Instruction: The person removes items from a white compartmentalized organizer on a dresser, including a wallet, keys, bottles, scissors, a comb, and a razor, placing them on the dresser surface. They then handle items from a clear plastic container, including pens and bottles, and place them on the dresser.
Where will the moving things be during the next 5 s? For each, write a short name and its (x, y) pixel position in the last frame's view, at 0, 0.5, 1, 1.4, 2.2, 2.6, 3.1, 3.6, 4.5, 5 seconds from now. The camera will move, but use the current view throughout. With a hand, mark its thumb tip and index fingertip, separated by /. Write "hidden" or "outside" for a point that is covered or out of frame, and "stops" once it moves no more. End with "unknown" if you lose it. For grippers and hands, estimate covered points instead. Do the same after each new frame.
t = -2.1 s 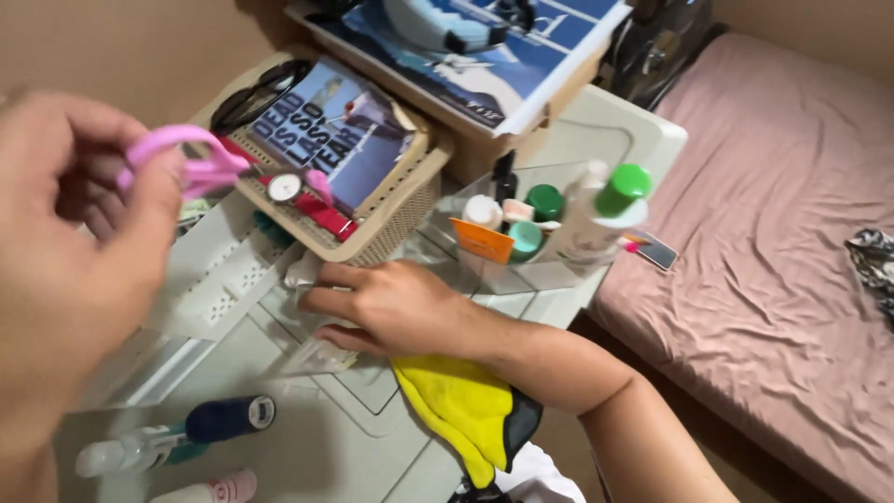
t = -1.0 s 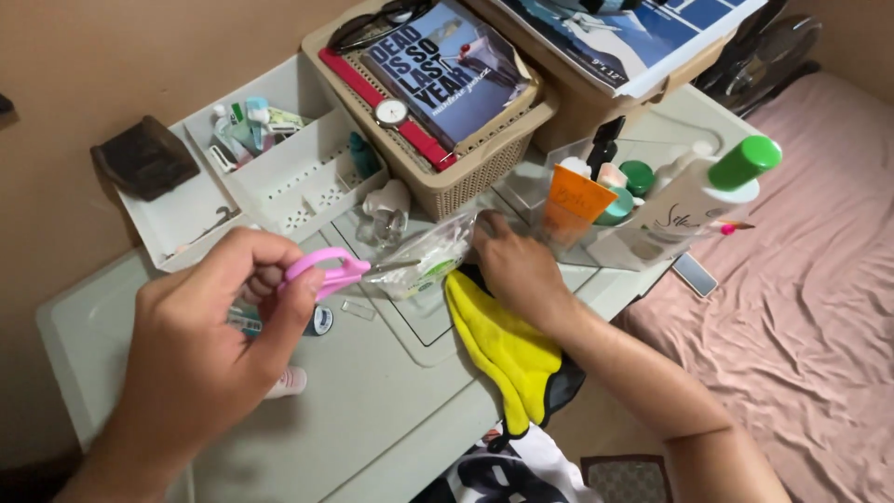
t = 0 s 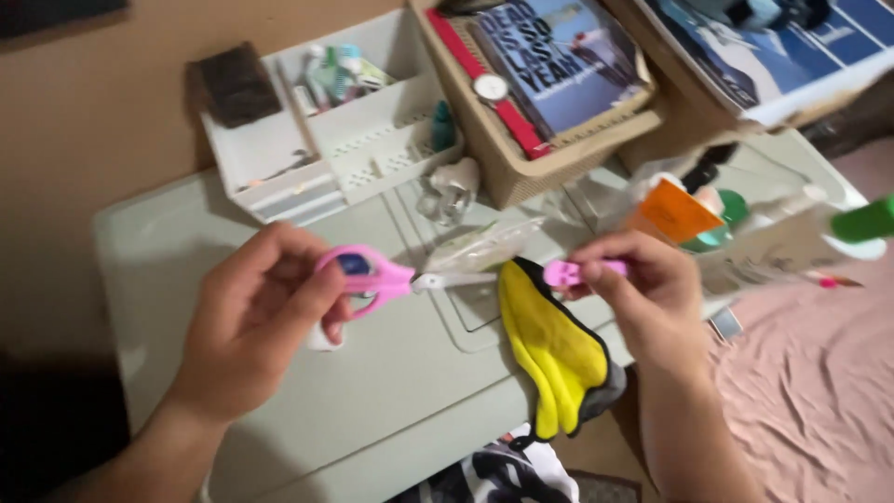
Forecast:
pink-handled scissors: (394, 281) (396, 284) (421, 294) (426, 307) (357, 286) (354, 308) (393, 325) (409, 321) (407, 305) (441, 345)
pink scissor blade cover: (583, 272) (528, 275) (500, 286) (516, 289) (533, 270) (531, 263) (509, 291) (494, 303) (485, 290) (474, 349)
left hand: (342, 277)/(332, 287) (339, 288)/(338, 292) (366, 302)/(356, 307) (361, 327)/(356, 329) (283, 314)/(266, 307) (271, 354)/(263, 344) (322, 345)/(313, 354) (330, 351)/(331, 355) (333, 335)/(331, 333) (411, 335)/(421, 316)
right hand: (574, 272)/(571, 259) (513, 282)/(502, 261) (475, 301)/(464, 276) (508, 296)/(519, 291) (526, 265)/(523, 259) (522, 255)/(515, 257) (490, 283)/(483, 284) (469, 301)/(461, 291) (474, 278)/(452, 264) (458, 349)/(451, 321)

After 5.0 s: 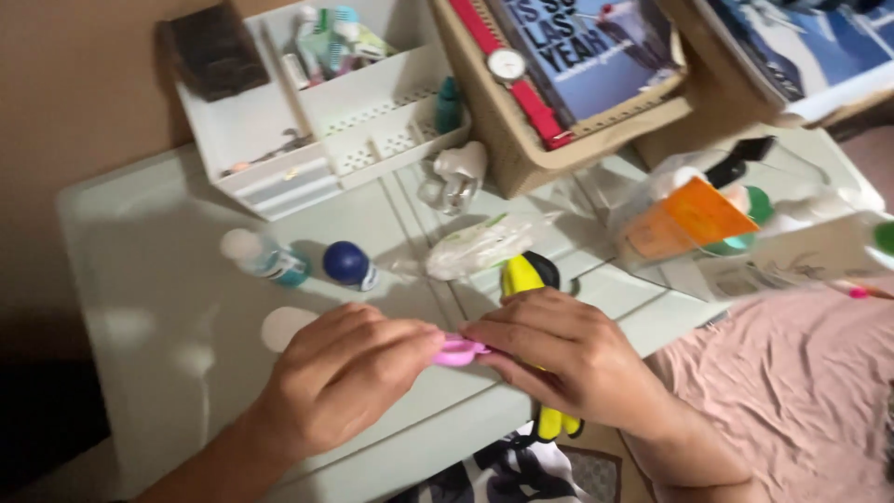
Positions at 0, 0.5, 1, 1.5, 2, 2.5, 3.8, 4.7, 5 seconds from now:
pink-handled scissors: (450, 349) (425, 394) (433, 375) stops
pink scissor blade cover: (481, 348) (471, 350) (461, 353) (468, 348) stops
bunch of pink and orange razors: hidden hidden hidden hidden hidden outside (154, 325) (244, 375) (244, 375)
left hand: (428, 354)/(440, 333) (355, 320)/(366, 317) (294, 189)/(299, 184) (335, 24)/(351, 14) (370, 39)/(371, 34) (321, 72)/(321, 61) (150, 345)/(150, 325) (353, 45)/(366, 22) (337, 27)/(336, 32)
right hand: (476, 363)/(468, 332) (440, 393)/(445, 380) (453, 373)/(449, 340) (464, 244)/(463, 236) (479, 244)/(474, 237) (485, 251)/(489, 250) (463, 261)/(467, 250) (459, 265)/(473, 264) (462, 265)/(468, 261)

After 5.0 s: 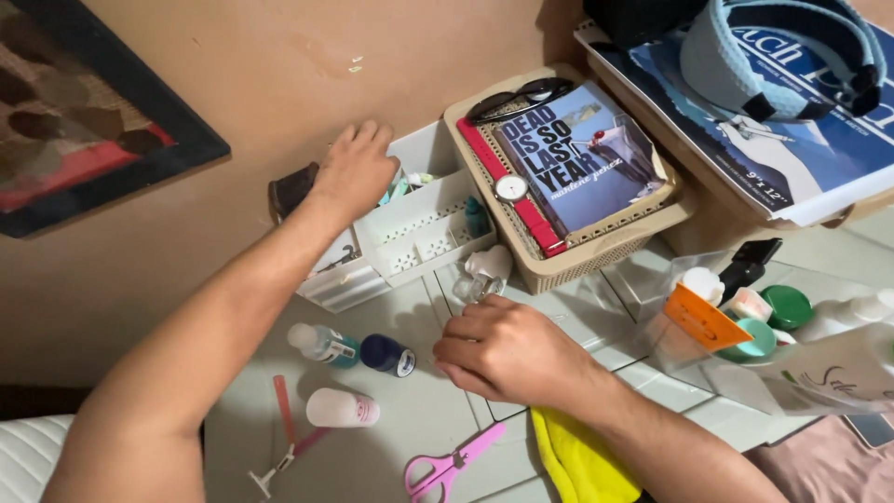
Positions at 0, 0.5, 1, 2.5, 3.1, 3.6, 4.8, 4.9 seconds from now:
bundle of blue comb, toothbrush and toothpaste: (395, 186) (393, 182) (387, 192) (352, 482) stops
left hand: (384, 168)/(383, 172) (383, 185)/(391, 169) (392, 188)/(391, 176) (309, 502)/(296, 470) (413, 184)/(412, 178) (381, 148)/(389, 156) (387, 152)/(405, 155) (390, 147)/(410, 146)
right hand: (435, 364)/(449, 360) (430, 374)/(443, 366) (432, 373)/(442, 366) (425, 354)/(428, 350) (430, 354)/(447, 352) (431, 358)/(440, 354) (432, 367)/(440, 362) (431, 368)/(439, 362)

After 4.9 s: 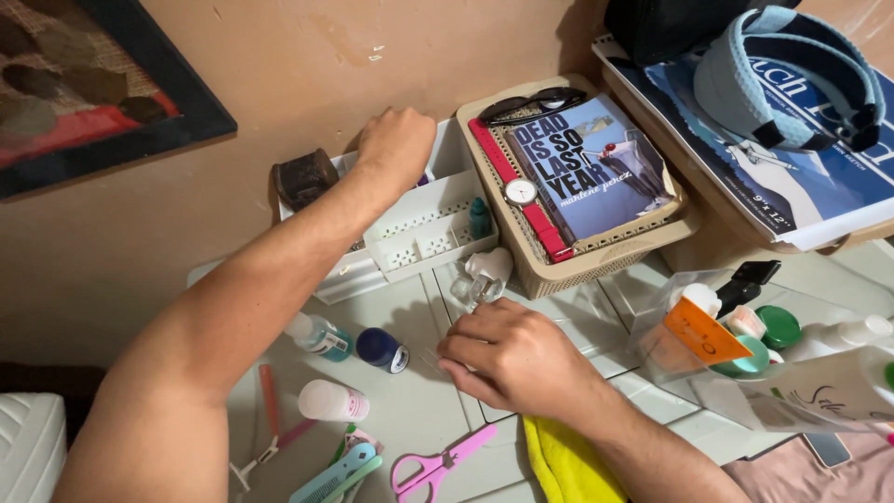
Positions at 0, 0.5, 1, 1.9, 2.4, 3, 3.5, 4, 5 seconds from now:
small purple-capped bottle: (423, 177) (447, 125) (403, 147) (311, 193) (331, 182) (336, 177) (342, 175) (342, 170) (336, 165)
left hand: (401, 142)/(420, 142) (419, 178)/(424, 180) (425, 176)/(425, 167) (290, 172)/(303, 177) (296, 164)/(316, 178) (308, 155)/(320, 164) (331, 148)/(340, 151) (322, 145)/(332, 154) (363, 157)/(379, 170)
right hand: (440, 363)/(446, 358) (442, 367)/(448, 360) (445, 369)/(451, 364) (438, 378)/(439, 370) (436, 377)/(438, 371) (438, 379)/(438, 374) (436, 382)/(436, 375) (433, 379)/(434, 373) (443, 363)/(445, 364)

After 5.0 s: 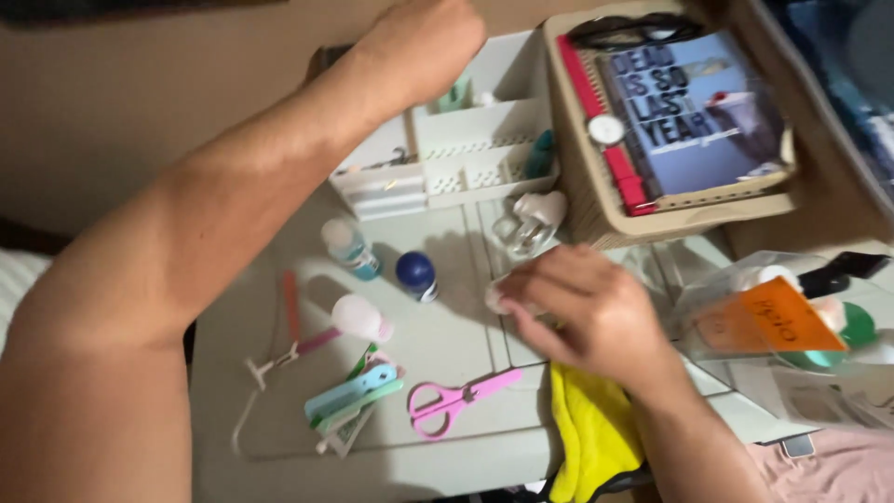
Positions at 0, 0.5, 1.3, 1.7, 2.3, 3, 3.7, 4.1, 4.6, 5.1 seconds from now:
small purple-capped bottle: (393, 61) (391, 57) (391, 57) (391, 57) (395, 45) (399, 29) (399, 76) (397, 71) (393, 64) (393, 64)
small white dropper bottle: (485, 99) (485, 99) (485, 99) (485, 99) (485, 99) (485, 99) (485, 99) (485, 99) (504, 94) (497, 101)
left hand: (429, 56)/(444, 75) (510, 96)/(501, 105) (525, 118)/(504, 110) (511, 117)/(503, 97) (481, 83)/(506, 33) (395, 34)/(426, 2) (390, 76)/(394, 65) (458, 64)/(464, 68) (486, 77)/(490, 79) (488, 98)/(487, 98)
right hand: (504, 301)/(504, 302) (501, 308)/(500, 303) (503, 307)/(507, 304) (500, 311)/(504, 306) (497, 313)/(498, 306) (490, 320)/(487, 314) (495, 317)/(492, 310) (495, 317)/(491, 309) (502, 313)/(506, 311) (505, 303)/(497, 299)

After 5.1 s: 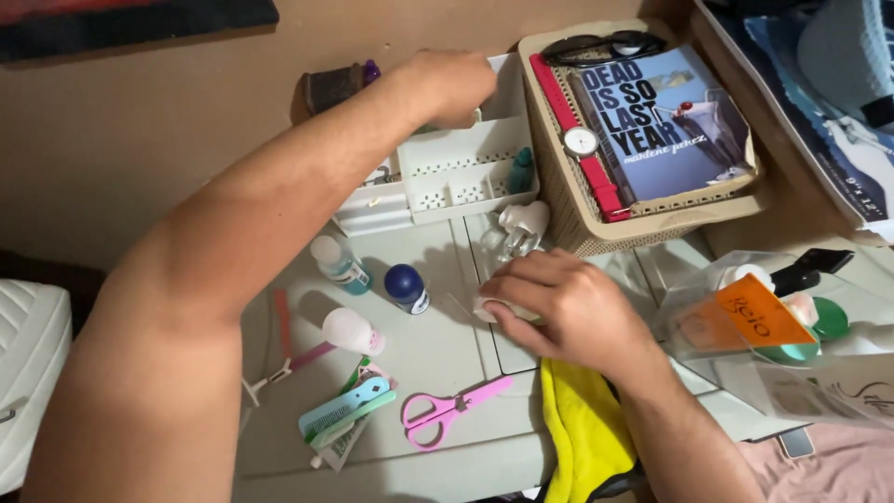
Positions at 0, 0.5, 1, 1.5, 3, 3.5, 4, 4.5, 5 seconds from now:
white lotion bottle with green cap: (838, 391) (838, 391) (838, 391) (838, 391) (887, 375) outside outside outside outside
left hand: (467, 112)/(467, 112) (447, 93)/(472, 75) (309, 260)/(326, 249) (319, 268)/(330, 242) unknown
right hand: (488, 306)/(480, 303) (487, 310)/(487, 301) (485, 320)/(484, 310) (495, 323)/(487, 305) (878, 381)/outside outside unknown

